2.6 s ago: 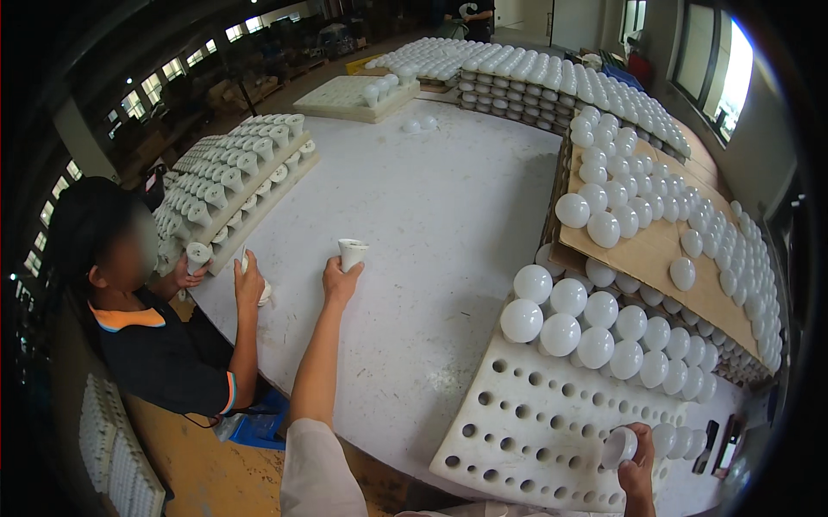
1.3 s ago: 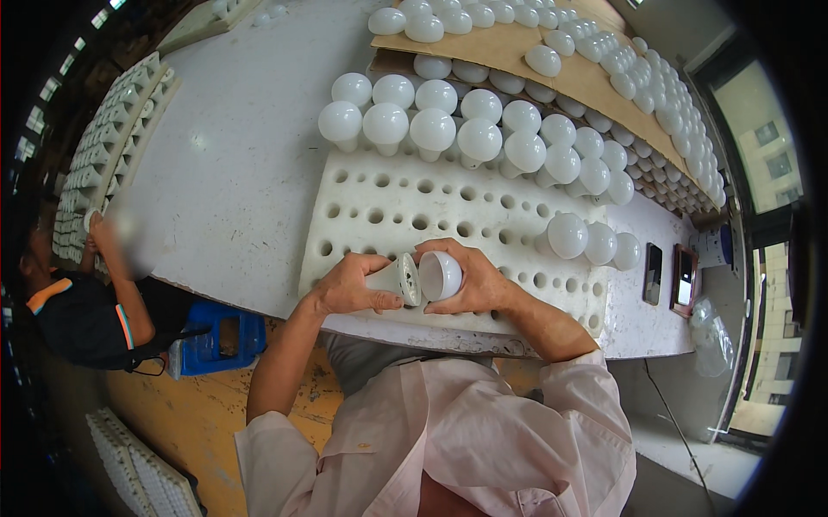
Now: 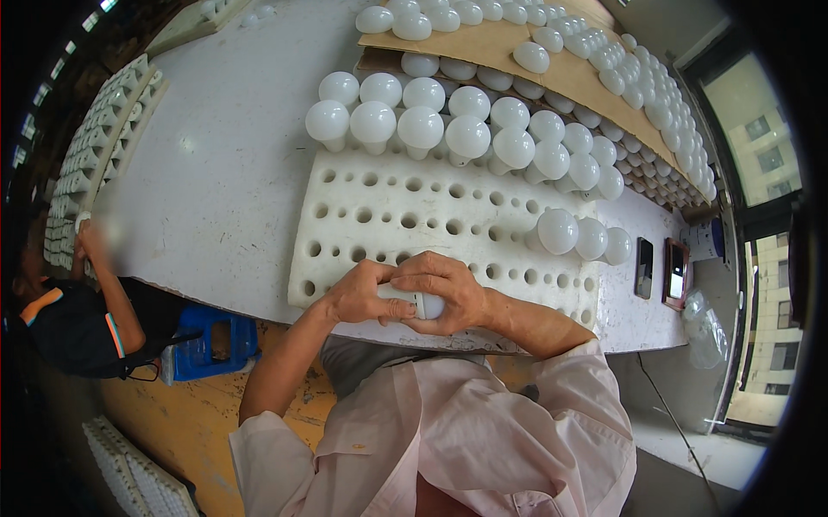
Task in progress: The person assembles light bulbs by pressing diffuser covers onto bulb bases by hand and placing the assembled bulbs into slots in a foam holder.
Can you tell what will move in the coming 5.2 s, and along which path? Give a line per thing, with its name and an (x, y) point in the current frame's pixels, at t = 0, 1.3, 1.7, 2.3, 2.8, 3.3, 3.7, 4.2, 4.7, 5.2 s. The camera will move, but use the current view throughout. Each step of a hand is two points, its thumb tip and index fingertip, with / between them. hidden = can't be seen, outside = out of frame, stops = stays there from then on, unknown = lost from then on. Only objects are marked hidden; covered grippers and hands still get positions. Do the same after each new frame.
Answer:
white dome diffuser cover: (431, 305) (427, 259) (426, 249) (517, 218) stops
white LED bulb base: (400, 299) (395, 279) (395, 272) hidden hidden hidden hidden hidden hidden hidden
white dome diffuser cover: (530, 56) (530, 56) (530, 56) (530, 56) (530, 56) (538, 63) (558, 76) (434, 259) (430, 266) (425, 268)
white LED bulb base: (83, 224) (83, 224) (83, 224) (83, 224) (83, 224) (246, 166) (246, 190) (329, 255) (382, 273) (384, 276)
left hand: (414, 315)/(410, 298) (392, 242)/(418, 277) (387, 237)/(421, 262) (386, 266)/(395, 262) (302, 242)/(302, 228) (237, 178)/(227, 152) (254, 200)/(233, 187) (335, 285)/(339, 257) (391, 306)/(391, 273) (394, 306)/(392, 275)
right hand: (405, 313)/(399, 286) (419, 300)/(417, 230) (414, 290)/(423, 218) (514, 247)/(517, 195) (552, 122)/(554, 77) (531, 66)/(543, 45) (559, 80)/(558, 59) (428, 296)/(416, 226) (424, 301)/(411, 241) (419, 307)/(406, 243)

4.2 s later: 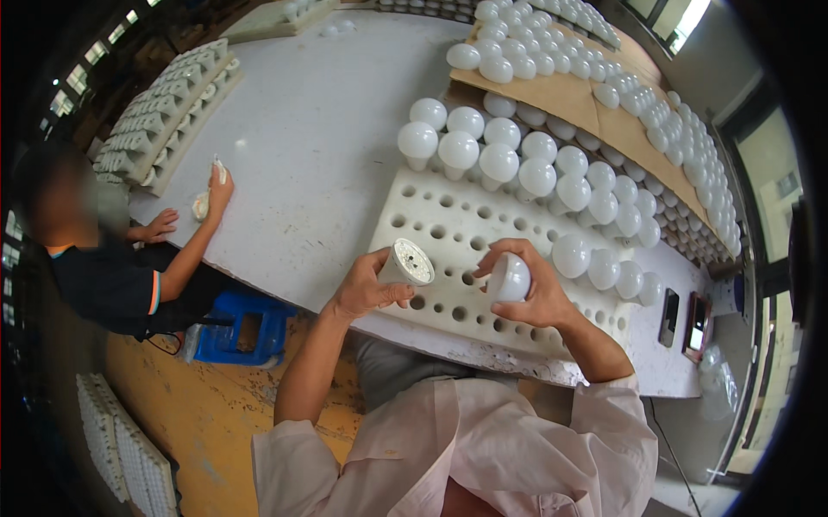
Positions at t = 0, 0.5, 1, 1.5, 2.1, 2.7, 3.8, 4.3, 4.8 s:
white dome diffuser cover: (510, 279) (498, 288) (492, 291) (483, 304) (494, 325) (492, 316) (558, 253) stops
white LED bulb base: (405, 265) (499, 259) (508, 249) (496, 271) (513, 287) (515, 275) hidden hidden hidden
left hand: (412, 291)/(415, 268) (457, 319)/(456, 292) (459, 320)/(456, 294) (457, 329)/(450, 297) (475, 342)/(472, 310) (480, 324)/(469, 321) (433, 287)/(428, 268) (400, 292)/(379, 265) (432, 303)/(404, 273)
right hand: (495, 312)/(495, 250) (484, 320)/(481, 265) (477, 326)/(476, 267) (467, 332)/(466, 270) (465, 336)/(462, 302) (472, 329)/(474, 301) (560, 249)/(567, 208) (518, 99)/(522, 70) (502, 86)/(515, 60)

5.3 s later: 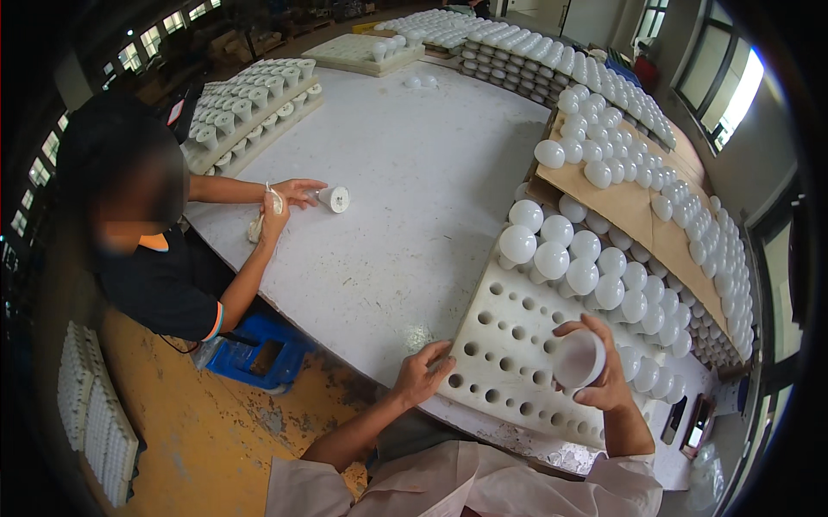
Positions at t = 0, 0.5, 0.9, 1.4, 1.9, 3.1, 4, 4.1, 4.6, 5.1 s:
white dome diffuser cover: (578, 359) (520, 368) (512, 371) (531, 359) (535, 367) (517, 384) (510, 400) stops
white LED bulb base: (334, 199) (353, 202) (361, 200) (397, 262) (506, 374) (510, 382) (514, 387) (514, 386) (516, 391) (519, 384)
left hand: (452, 361)/(444, 339) (346, 223)/(339, 194) (349, 217)/(345, 198) (403, 278)/(388, 260) (479, 398)/(484, 370) (492, 403)/(486, 385) (516, 398)/(497, 384) (513, 398)/(497, 384) (512, 399)/(497, 391) (515, 407)/(503, 391)
right hand: (573, 397)/(586, 306) (506, 398)/(514, 343) (500, 403)/(502, 354) (512, 388)/(530, 336) (516, 395)/(530, 339) (497, 412)/(504, 358) (501, 406)/(501, 365) (499, 408)/(500, 366) (494, 404)/(501, 378) (502, 398)/(501, 380)

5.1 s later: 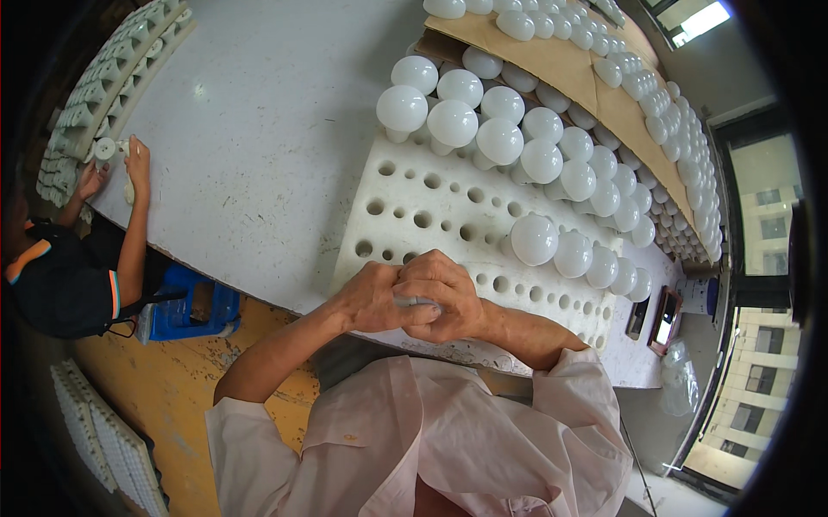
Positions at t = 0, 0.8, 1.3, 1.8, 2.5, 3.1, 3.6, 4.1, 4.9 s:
white dome diffuser cover: (426, 308) (439, 261) (493, 214) (496, 211) (505, 241) (514, 217) (486, 222) stops
white LED bulb base: (402, 301) (404, 278) (473, 231) (474, 225) (467, 251) (482, 229) hidden hidden hidden
white dome diffuser cover: (515, 25) (515, 25) (515, 25) (515, 25) (515, 25) (515, 25) (515, 25) (519, 24) (568, 221)
white LED bulb base: (103, 150) (103, 150) (103, 150) (103, 150) (103, 150) (103, 150) (103, 150) (216, 110) (260, 235)
left hand: (430, 314)/(417, 293) (374, 226)/(417, 265) (390, 256)/(405, 263) (394, 260)/(409, 265) (485, 280)/(472, 221) (416, 238)/(412, 209) (281, 180)/(279, 164) (209, 134)/(210, 108) (281, 247)/(290, 215)
right hand: (411, 306)/(398, 286) (418, 299)/(440, 228) (480, 242)/(500, 182) (486, 237)/(513, 177) (479, 273)/(519, 210) (503, 246)/(512, 188) (536, 153)/(541, 103) (519, 41)/(537, 20) (562, 268)/(557, 169)

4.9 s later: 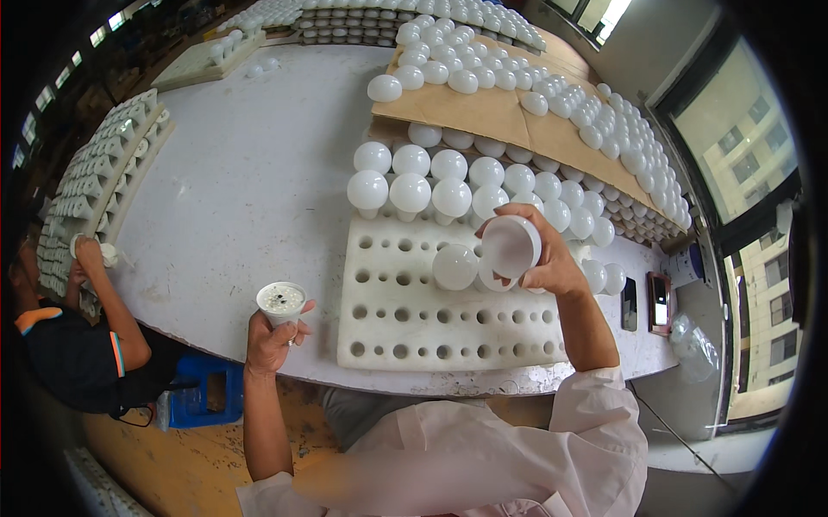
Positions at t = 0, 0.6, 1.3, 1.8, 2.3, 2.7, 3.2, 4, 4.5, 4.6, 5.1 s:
white dome diffuser cover: (510, 246) (452, 334) (444, 342) (437, 347) (441, 362) (437, 360) (430, 337) (413, 268) stops
white LED bulb base: (281, 305) (410, 345) (413, 348) (411, 351) (412, 358) (411, 356) (402, 341) hidden hidden hidden hidden
left hand: (292, 323)/(295, 296) (416, 373)/(413, 339) (418, 376)/(415, 341) (421, 376)/(414, 345) (425, 377)/(417, 351) (425, 374)/(414, 359) (411, 343)/(413, 348) (398, 336)/(406, 332) (385, 337)/(393, 328) (360, 322)/(365, 308) (215, 221)/(208, 193)
right hand: (518, 283)/(498, 209) (448, 370)/(430, 312) (441, 378)/(423, 319) (434, 382)/(417, 321) (422, 372)/(410, 352) (421, 369)/(414, 353) (421, 365)/(415, 317) (420, 290)/(402, 250) (415, 156)/(412, 108) (404, 122)/(407, 82) (387, 88)/(401, 73)

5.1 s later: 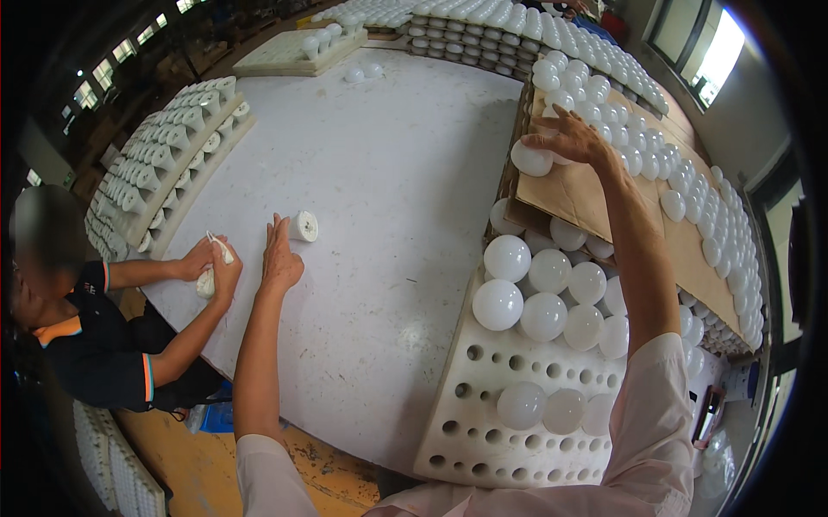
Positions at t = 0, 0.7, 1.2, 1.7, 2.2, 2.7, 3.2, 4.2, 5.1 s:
white dome diffuser cover: (532, 156) (582, 200) (631, 310) (569, 452) (529, 457) (518, 462) (512, 463) (512, 470) (529, 437)
white LED bulb base: (303, 227) (336, 285) (366, 404) (497, 461) (493, 461) (488, 460) (487, 461) (487, 460) (490, 454)
left hand: (290, 252)/(285, 218) (346, 300)/(324, 278) (377, 420)/(380, 385) (494, 485)/(503, 449) (490, 488)/(493, 448) (488, 486)/(488, 448) (487, 485)/(490, 449) (494, 481)/(483, 455) (462, 421)/(489, 433)
right hand: (526, 146)/(538, 124) (578, 218)/(575, 177) (641, 331)/(630, 269) (554, 481)/(567, 429) (516, 482)/(522, 438) (506, 486)/(507, 440) (499, 482)/(501, 440) (491, 474)/(494, 462) (515, 457)/(543, 427)

